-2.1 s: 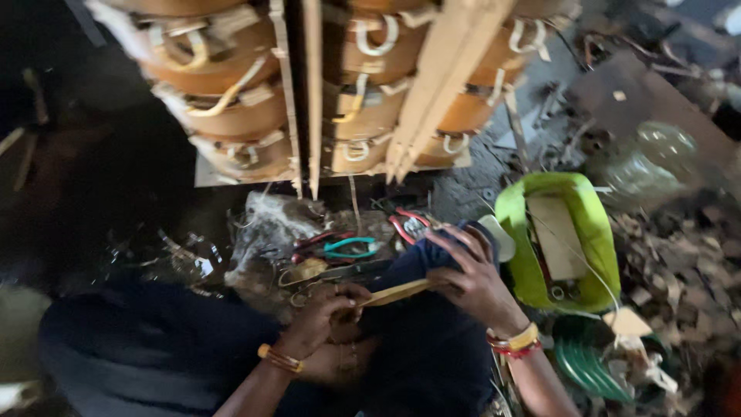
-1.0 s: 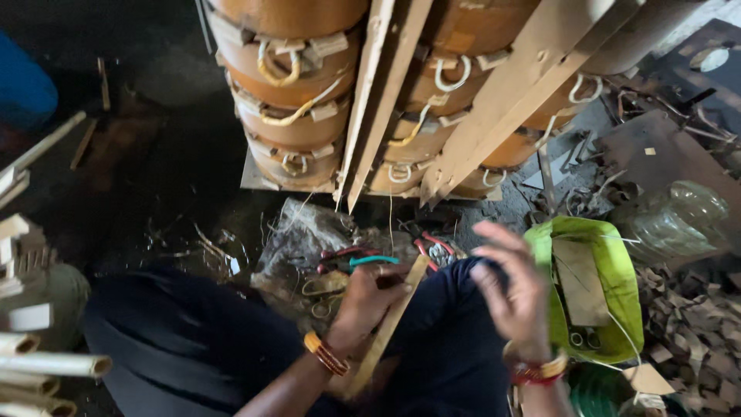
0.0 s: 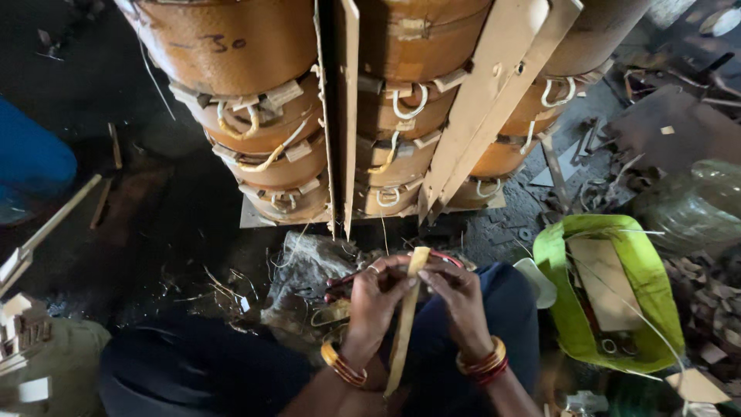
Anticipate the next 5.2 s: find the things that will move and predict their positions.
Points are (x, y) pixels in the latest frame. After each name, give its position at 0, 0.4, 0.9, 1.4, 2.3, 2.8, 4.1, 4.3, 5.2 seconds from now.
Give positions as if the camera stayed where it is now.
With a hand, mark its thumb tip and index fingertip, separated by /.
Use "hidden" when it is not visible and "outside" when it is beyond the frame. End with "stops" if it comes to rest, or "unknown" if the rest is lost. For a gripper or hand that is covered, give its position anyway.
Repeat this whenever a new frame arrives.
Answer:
yellow-tan paper tape strip: (405, 320) (440, 275) (404, 259) (400, 245) (382, 212) (386, 207) (357, 209) (351, 202) (366, 182)
left hand: (413, 279)/(411, 258) (388, 220)/(390, 210) (375, 213)/(373, 200) (391, 197)/(386, 191) (384, 202)/(377, 197) (388, 218)/(395, 203) (372, 205)/(363, 197) (370, 200)/(364, 200) (382, 219)/(379, 205)
right hand: (426, 274)/(420, 263) (436, 232)/(428, 229) (392, 217)/(383, 212) (389, 206)/(380, 204) (385, 214)/(380, 202) (397, 209)/(391, 202) (388, 200)/(382, 213) (389, 205)/(379, 199) (396, 202)/(381, 194)

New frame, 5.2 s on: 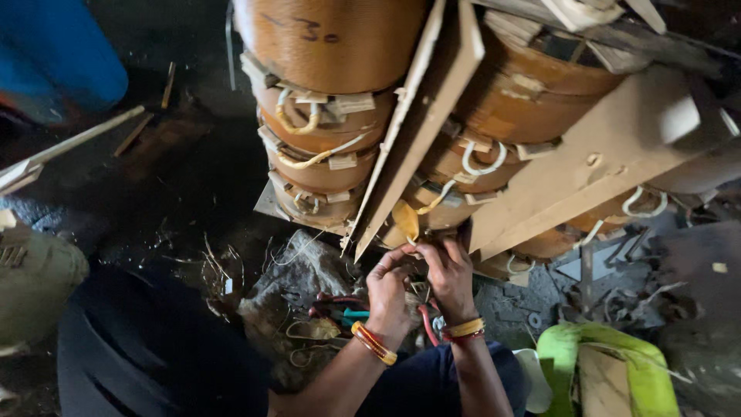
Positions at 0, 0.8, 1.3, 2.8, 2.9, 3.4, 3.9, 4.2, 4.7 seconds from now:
yellow-tan paper tape strip: (406, 222) (415, 233) (419, 231) (426, 277) (424, 283) (415, 285) (420, 281) (423, 287) (425, 273)
left hand: (407, 265)/(410, 249) (419, 262)/(422, 255) (414, 256)/(412, 251) (419, 284)/(413, 272) (418, 293)/(416, 283) (407, 281)/(420, 282) (415, 295)/(412, 294) (423, 311)/(414, 306) (421, 272)/(421, 263)
right hand: (430, 257)/(419, 243) (433, 258)/(430, 251) stops

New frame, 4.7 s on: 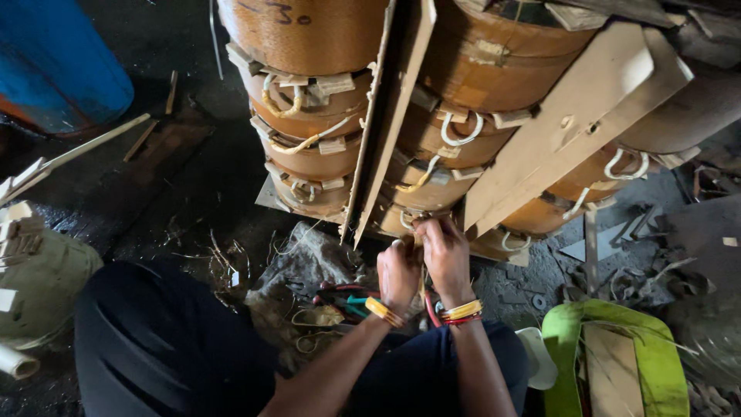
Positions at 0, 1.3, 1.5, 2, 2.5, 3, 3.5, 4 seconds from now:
yellow-tan paper tape strip: (417, 253) (393, 218) (388, 213) (421, 204) (410, 219) (409, 225) (404, 271) (401, 225)
left hand: (415, 253)/(414, 244) (407, 229)/(408, 226) (405, 225)/(406, 224) (400, 228)/(397, 223) (400, 251)/(395, 233) (395, 261)/(401, 248) (410, 252)/(404, 258) (406, 237)/(404, 230)
right hand: (421, 230)/(421, 229) (421, 228)/(431, 219) (419, 228)/(424, 226) (415, 236)/(410, 217) (417, 238)/(410, 227) (420, 236)/(419, 230) (429, 244)/(413, 230) (419, 237)/(419, 230)

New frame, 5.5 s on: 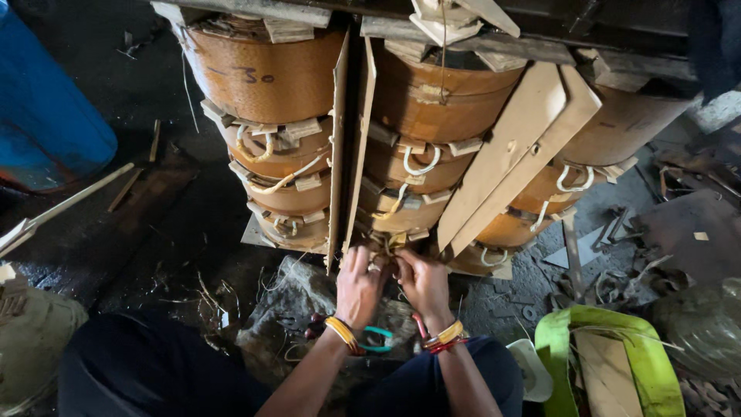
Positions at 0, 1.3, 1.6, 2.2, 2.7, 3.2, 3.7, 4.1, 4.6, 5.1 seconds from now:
yellow-tan paper tape strip: (395, 243) (395, 235) (401, 232) (384, 258) (386, 254) (393, 246) (394, 237) (383, 253) (383, 253) (390, 250)
left hand: (385, 269)/(382, 258) (390, 256)/(389, 252) (384, 249)/(380, 250) (380, 268)/(374, 260) (378, 253)/(381, 263) (388, 257)/(390, 251) (384, 252)/(385, 250) (377, 254)/(382, 247) (375, 254)/(369, 255) (381, 248)/(376, 250)
right hand: (397, 260)/(394, 252) (397, 255)/(404, 254) (404, 267)/(397, 246) (388, 260)/(386, 259) (398, 273)/(395, 248) (396, 258)/(398, 260) (398, 267)/(400, 251) (384, 265)/(382, 250) (387, 255)/(385, 249) (402, 269)/(400, 236)

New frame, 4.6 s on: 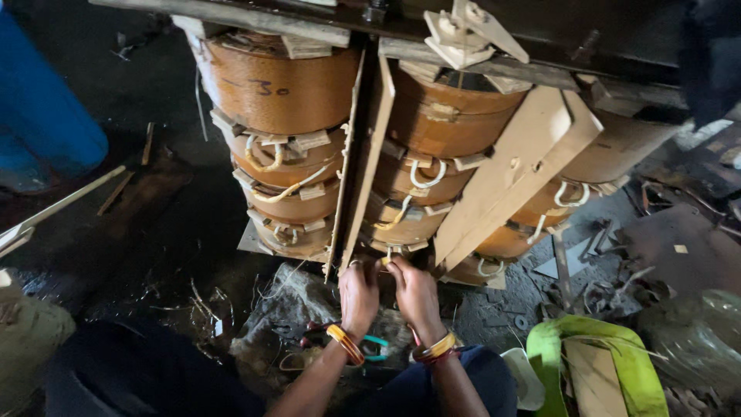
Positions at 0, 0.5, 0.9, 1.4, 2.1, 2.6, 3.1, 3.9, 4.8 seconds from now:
yellow-tan paper tape strip: (386, 262) (393, 259) (401, 257) (397, 254) (389, 258) (379, 258) (379, 257) (395, 262) (393, 257)
left hand: (378, 263)/(372, 264) (384, 257)/(379, 259) (390, 266)/(389, 263) (388, 261)/(379, 263) (388, 263)/(385, 257) (382, 260)/(383, 258) (378, 259)/(376, 261) (386, 263)/(383, 265) (379, 263)/(380, 266)
right hand: (391, 264)/(388, 258) (404, 278)/(403, 245) (397, 266)/(396, 273) (403, 287)/(406, 262) (390, 281)/(393, 256) (380, 261)/(373, 263) (385, 274)/(381, 246) (512, 402)/(506, 370) (519, 367)/(542, 331)

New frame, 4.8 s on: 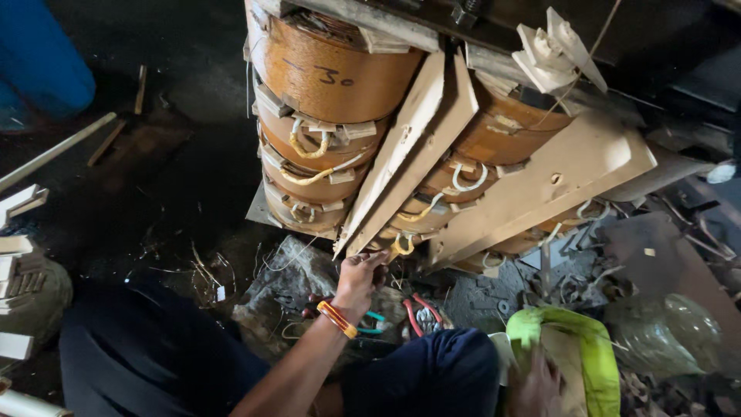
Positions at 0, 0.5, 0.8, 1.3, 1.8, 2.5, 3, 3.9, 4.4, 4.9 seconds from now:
yellow-tan paper tape strip: (399, 248) (380, 254) (382, 249) (386, 240) (395, 245) (384, 245) (395, 245) (389, 242) (395, 245) (394, 246)
left hand: (385, 252)/(385, 255) (379, 255)/(381, 249) (369, 251)/(379, 243) (388, 252)/(392, 244) (390, 249)/(391, 244) (386, 251)/(384, 247) (375, 251)/(382, 260) (390, 253)/(395, 245) stops
right hand: (507, 359)/(532, 329) (377, 259)/(387, 245) (381, 246)/(385, 243) (391, 245)/(393, 240) (401, 259)/(402, 251) (399, 276)/(394, 249) (399, 263)/(395, 240) (403, 251)/(394, 243) (428, 268)/(441, 252) (394, 279)/(396, 256)

